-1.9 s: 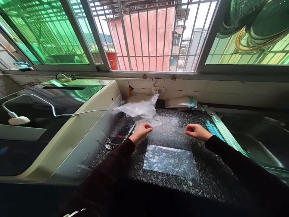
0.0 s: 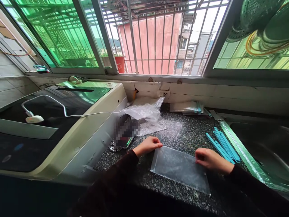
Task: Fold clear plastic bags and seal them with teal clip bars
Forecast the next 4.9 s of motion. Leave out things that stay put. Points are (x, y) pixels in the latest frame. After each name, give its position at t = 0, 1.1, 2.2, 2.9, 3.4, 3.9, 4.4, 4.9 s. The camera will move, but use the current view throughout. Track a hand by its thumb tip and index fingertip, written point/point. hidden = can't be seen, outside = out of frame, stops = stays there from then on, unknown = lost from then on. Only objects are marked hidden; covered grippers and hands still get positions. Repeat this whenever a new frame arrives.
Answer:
small clear zip bag: (180, 168) (175, 160) (172, 165) (178, 163) (175, 175) (172, 164) (174, 160) (177, 155)
left hand: (163, 145)/(158, 147) (166, 133)/(160, 137) (165, 135)/(160, 138) (166, 139)/(161, 140) (170, 146)/(166, 146) (170, 141)/(167, 145) (175, 149)/(171, 154) (173, 156)/(167, 159)
right hand: (198, 161)/(200, 163) (182, 154)/(187, 160) (178, 161)/(185, 165) (180, 149)/(183, 155) (180, 143)/(184, 148) (185, 140)/(188, 145) (187, 138)/(190, 143) (191, 135)/(195, 141)

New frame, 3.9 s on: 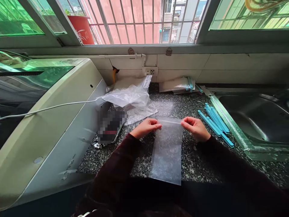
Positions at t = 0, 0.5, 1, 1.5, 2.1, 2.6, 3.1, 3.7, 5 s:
small clear zip bag: (168, 149) (169, 146) (172, 140) (164, 133) (161, 136) (162, 137) (161, 137) (158, 145) (160, 146)
teal clip bar: (222, 133) (222, 133) (222, 133) (222, 133) (222, 133) (221, 129) (226, 127) (161, 119) (163, 121)
left hand: (163, 126)/(160, 131) (169, 135)/(165, 139) (168, 142)/(162, 145) (161, 118)/(162, 120) (160, 117)/(159, 120) (159, 117)/(159, 120) (159, 118)/(159, 121) (159, 122)/(160, 124) (163, 123)/(163, 123)
right hand: (180, 123)/(183, 126) (182, 120)/(185, 125) (186, 117)/(189, 122) (174, 130)/(175, 133) (213, 116)/(213, 118) (226, 137)/(226, 140) (230, 136)/(232, 138) (175, 126)/(175, 125) (174, 128)/(174, 128)

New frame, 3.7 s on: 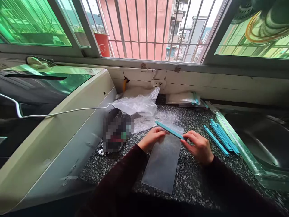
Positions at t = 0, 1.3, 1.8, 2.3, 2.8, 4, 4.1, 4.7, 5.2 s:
small clear zip bag: (164, 158) (166, 159) (170, 166) (171, 162) (168, 162) (164, 160) (163, 160) (163, 158) (160, 153)
teal clip bar: (171, 131) (176, 133) (188, 165) (193, 155) (185, 141) (171, 134) (171, 135) (175, 132) (186, 129)
left hand: (167, 133)/(167, 135) (171, 135)/(169, 134) (176, 140)/(173, 142) (171, 141)/(170, 139) (171, 132)/(168, 139) (163, 124)/(162, 133) (162, 124)/(162, 132) (162, 123)/(161, 133) (156, 118)/(158, 129)
right hand: (182, 139)/(182, 138) (181, 141)/(180, 141) (175, 141)/(173, 142) (184, 155)/(188, 157) (175, 140)/(175, 139) (182, 137)/(178, 134) (182, 138)/(178, 134) (187, 134)/(183, 132) (197, 128)/(194, 125)

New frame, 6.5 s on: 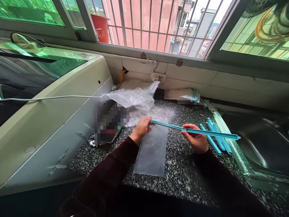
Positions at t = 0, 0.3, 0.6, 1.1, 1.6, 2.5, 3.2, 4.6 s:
small clear zip bag: (153, 149) (152, 149) (159, 146) (159, 141) (161, 147) (161, 149) (163, 148) (165, 153)
teal clip bar: (184, 129) (183, 130) (187, 128) (195, 124) (185, 132) (182, 130) (183, 129) (167, 128)
left hand: (154, 114)/(153, 124) (154, 114)/(153, 124) (159, 122)/(155, 125) (159, 123)/(161, 122) (163, 127)/(161, 129) (160, 125)/(156, 128) (161, 126)/(157, 129) (164, 130)/(164, 135)
right hand: (182, 132)/(183, 127) (181, 132)/(181, 130) (185, 129)/(186, 127) (192, 125)/(192, 123) (182, 133)/(183, 130) (181, 133)/(181, 129) (185, 132)/(185, 127) (181, 133)/(180, 129)

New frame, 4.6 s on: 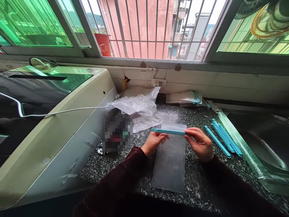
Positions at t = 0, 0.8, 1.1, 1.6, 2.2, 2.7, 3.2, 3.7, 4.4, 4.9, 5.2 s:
small clear zip bag: (171, 157) (167, 156) (166, 156) (162, 159) (175, 150) (172, 161) (164, 146) (178, 129) (189, 97) (184, 99) (185, 97)
teal clip bar: (171, 132) (171, 130) (171, 132) (170, 135) (181, 127) (172, 135) (160, 123) (186, 112) (204, 98) (200, 99) hidden
left hand: (167, 134)/(168, 139) (161, 125)/(159, 133) (161, 127)/(159, 134) (163, 128)/(159, 134) (173, 143)/(169, 152) (170, 134)/(166, 140) (157, 123)/(159, 127) (177, 129)/(177, 129) (184, 98)/(180, 95) (182, 105)/(178, 100) (183, 119)/(183, 117)
right hand: (185, 135)/(183, 132) (187, 135)/(187, 126) (183, 136)/(185, 140) (181, 141)/(184, 145) (189, 132)/(186, 132) (183, 137)/(179, 136) (179, 138)/(180, 139) (197, 120)/(197, 120) (203, 99)/(204, 101) (201, 97)/(203, 99) (175, 100)/(176, 102)

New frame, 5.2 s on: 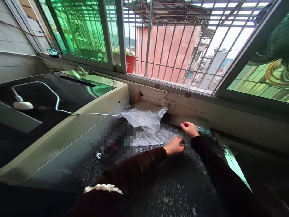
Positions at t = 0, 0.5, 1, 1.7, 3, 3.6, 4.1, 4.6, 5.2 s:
large crinkled clear plastic bag: (144, 119) (148, 119) (165, 143) (163, 205) (169, 212) (173, 187) (179, 175) (168, 155) (163, 153)
left hand: (184, 146)/(185, 144) (134, 111)/(136, 111) (164, 125)/(163, 127) outside (128, 210)/(137, 204) (146, 162)/(149, 151) (164, 127)/(158, 128) (159, 118)/(156, 118) (149, 123)/(147, 121)
right hand: (180, 125)/(180, 127) (163, 117)/(163, 118) (216, 170)/(214, 173) (215, 205)/(213, 206) (196, 153)/(197, 156) (201, 134)/(199, 133) (214, 128)/(216, 131) (193, 152)/(194, 154) (194, 132)/(192, 132)

